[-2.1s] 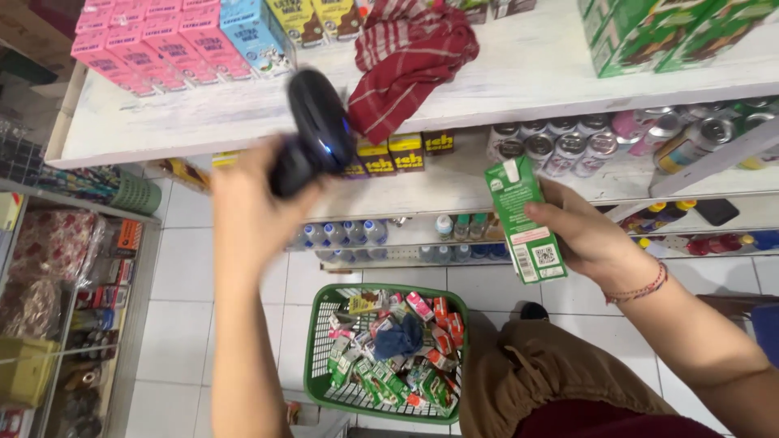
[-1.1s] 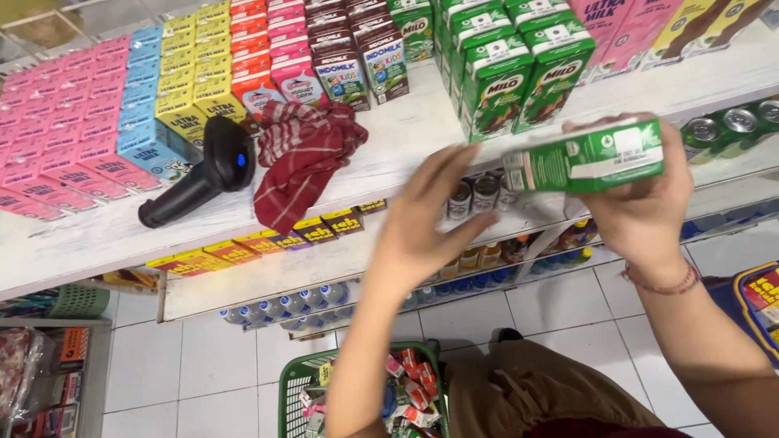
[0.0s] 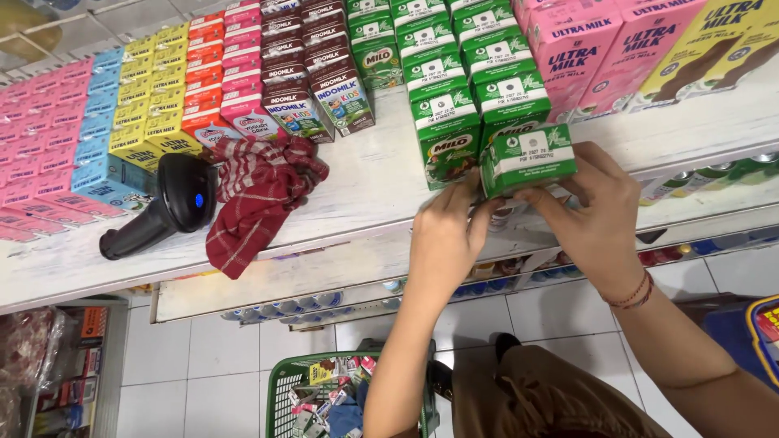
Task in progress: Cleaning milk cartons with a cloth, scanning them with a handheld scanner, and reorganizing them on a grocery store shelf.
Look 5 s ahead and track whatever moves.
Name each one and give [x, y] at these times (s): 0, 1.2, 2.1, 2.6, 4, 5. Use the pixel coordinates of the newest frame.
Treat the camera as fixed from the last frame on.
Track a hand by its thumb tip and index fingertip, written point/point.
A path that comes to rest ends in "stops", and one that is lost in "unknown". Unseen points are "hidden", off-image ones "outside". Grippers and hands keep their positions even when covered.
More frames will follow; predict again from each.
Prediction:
green Milo carton: [527, 161] [523, 163] hidden hidden [538, 147] [538, 147]
green Milo carton: hidden hidden hidden outside [448, 189] [466, 157]
left hand: [492, 201]/[479, 173] [423, 186]/[419, 141] [418, 423]/[404, 410] outside [447, 213]/[413, 174] [460, 198]/[431, 164]
right hand: [523, 192]/[533, 160] [514, 202]/[529, 182] [365, 371]/[351, 363] [373, 417]/[348, 400] [538, 195]/[589, 155] [516, 175]/[537, 145]

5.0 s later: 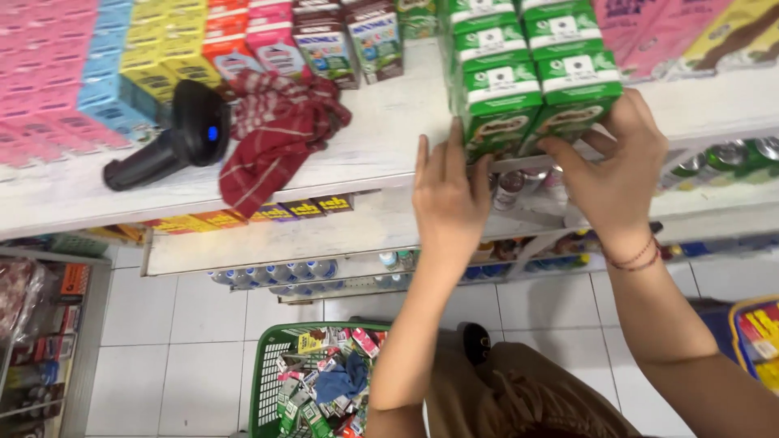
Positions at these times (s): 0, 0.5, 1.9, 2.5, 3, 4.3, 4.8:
green Milo carton: hidden hidden [327, 400] [436, 303] outside outside hidden
left hand: [483, 158]/[457, 119] [454, 294]/[434, 266] outside/[278, 420] [431, 364]/[408, 304] outside outside outside
right hand: [544, 137]/[570, 105] [483, 219]/[495, 199] [329, 368]/[334, 389] [466, 323]/[441, 251] outside outside unknown

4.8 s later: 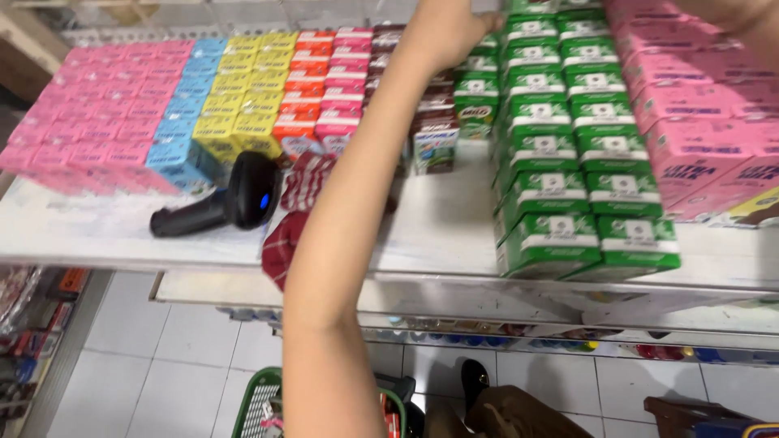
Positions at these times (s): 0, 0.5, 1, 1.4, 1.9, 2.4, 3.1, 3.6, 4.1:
blue cloth: [345, 430] [345, 430] [340, 423] [357, 417] [372, 418] [364, 408] [349, 389] [477, 363] [574, 435]
green Milo carton: outside outside outside outside outside outside [409, 399] [486, 399] [635, 399]
left hand: [501, 22]/[479, 4] outside outside outside [291, 435]/outside outside [321, 433]/[314, 418] outside/[451, 434] outside

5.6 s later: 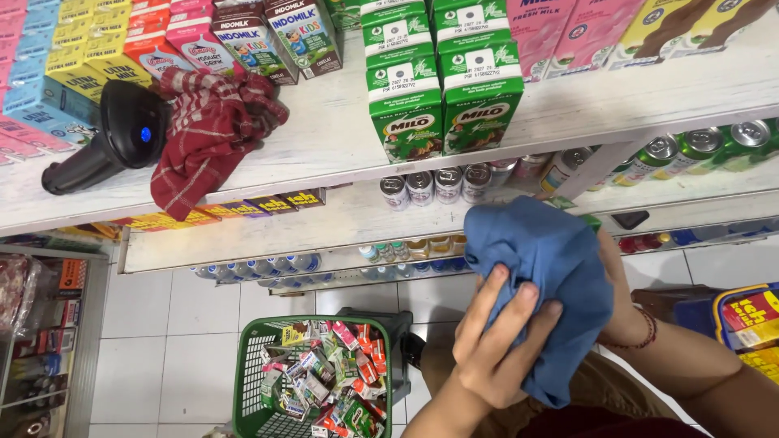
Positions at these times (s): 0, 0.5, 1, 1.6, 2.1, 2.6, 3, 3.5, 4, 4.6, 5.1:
red checked cloth: [213, 134] [213, 134] [213, 134] [213, 134] [213, 134] [213, 134] [213, 134] [213, 134] [213, 134] [364, 264] [388, 319]
blue cloth: [542, 280] [534, 292] [438, 314] [290, 330] [330, 332] [317, 337] [299, 350] [348, 331] [321, 129] [305, 115] [305, 115]
green Milo carton: [587, 226] [575, 230] [512, 326] [409, 245] [395, 301] [375, 255] [355, 261] [403, 248] [452, 261] [427, 250] [405, 240]
left hand: [559, 338]/[550, 304] [580, 317]/[553, 272] [465, 316]/[459, 278] [332, 370]/[263, 322] [326, 355]/[314, 332] [348, 363]/[323, 328] [321, 350]/[291, 328] [357, 326]/[347, 299] [361, 185]/[322, 98] [338, 302]/[320, 241] [405, 338]/[389, 320]
right hand: [568, 252]/[545, 229] [627, 238]/[556, 200] [529, 383]/[452, 274] [420, 288]/[412, 243] [391, 284]/[378, 254] [386, 276]/[393, 225] [357, 246]/[346, 205] [428, 259]/[415, 229] [502, 213]/[437, 199] [464, 225]/[420, 209] [432, 268]/[401, 194]

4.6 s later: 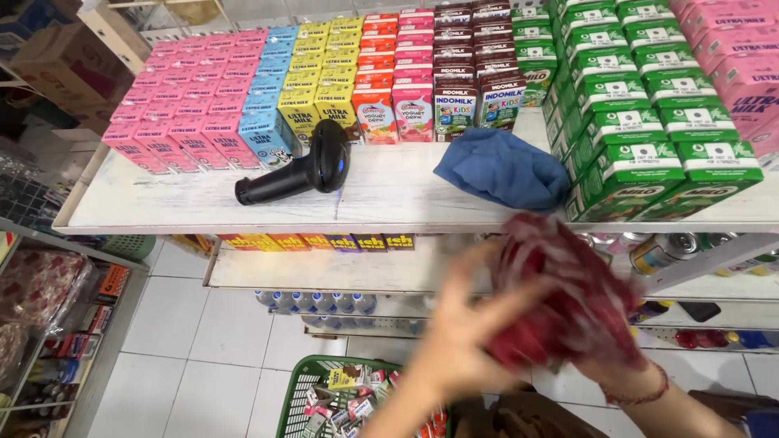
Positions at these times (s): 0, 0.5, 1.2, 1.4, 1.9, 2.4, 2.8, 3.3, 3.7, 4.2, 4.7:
black handheld barcode scanner: [304, 167] [304, 167] [304, 167] [304, 167] [304, 167] [304, 167] [304, 167] [305, 164] [319, 170] [417, 406] [417, 387]
red checked cloth: [562, 298] [540, 359] [529, 376] [515, 387] [475, 336] [501, 335] [438, 149] [410, 169] stops
green Milo carton: [582, 298] [567, 286] [541, 308] [513, 308] [536, 328] [590, 274] [559, 277] [545, 280] [529, 279] stops
left hand: [513, 333]/[513, 273] [546, 382]/[536, 361] [510, 389]/[496, 370] [519, 398]/[503, 386] [508, 338]/[479, 304] [501, 334]/[478, 311] [430, 200]/[421, 134] [289, 209]/[282, 157] [310, 215]/[297, 180] [394, 435]/[400, 375] [394, 413]/[400, 367]
right hand: [599, 282]/[544, 262] [609, 313]/[557, 245] [573, 314]/[519, 285] [524, 316]/[515, 280] [528, 328]/[508, 288] [643, 291]/[600, 250] [611, 234]/[540, 222] [587, 238]/[515, 232] [554, 233]/[490, 243] [550, 238]/[481, 249] [557, 233]/[491, 246]

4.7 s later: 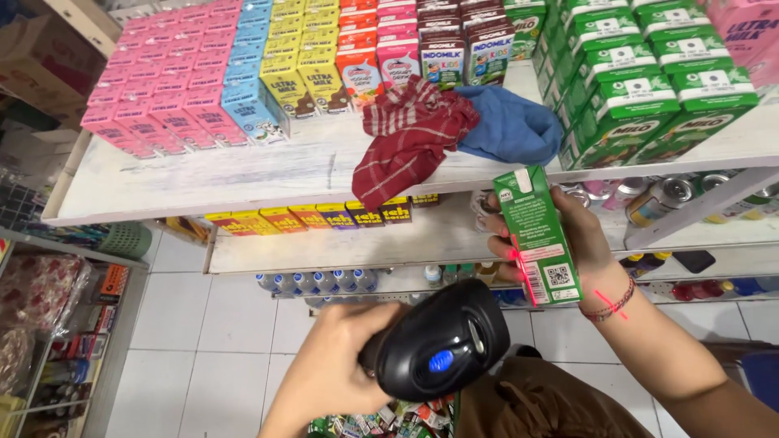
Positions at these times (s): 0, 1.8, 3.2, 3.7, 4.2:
black handheld barcode scanner: [428, 343] [354, 112] [354, 112] [354, 112] hidden
green Milo carton: [537, 236] outside outside hidden hidden
left hand: [407, 371]/[409, 327] outside outside [519, 123]/[516, 95] outside/[301, 407]
right hand: [558, 184]/[492, 204] outside outside unknown

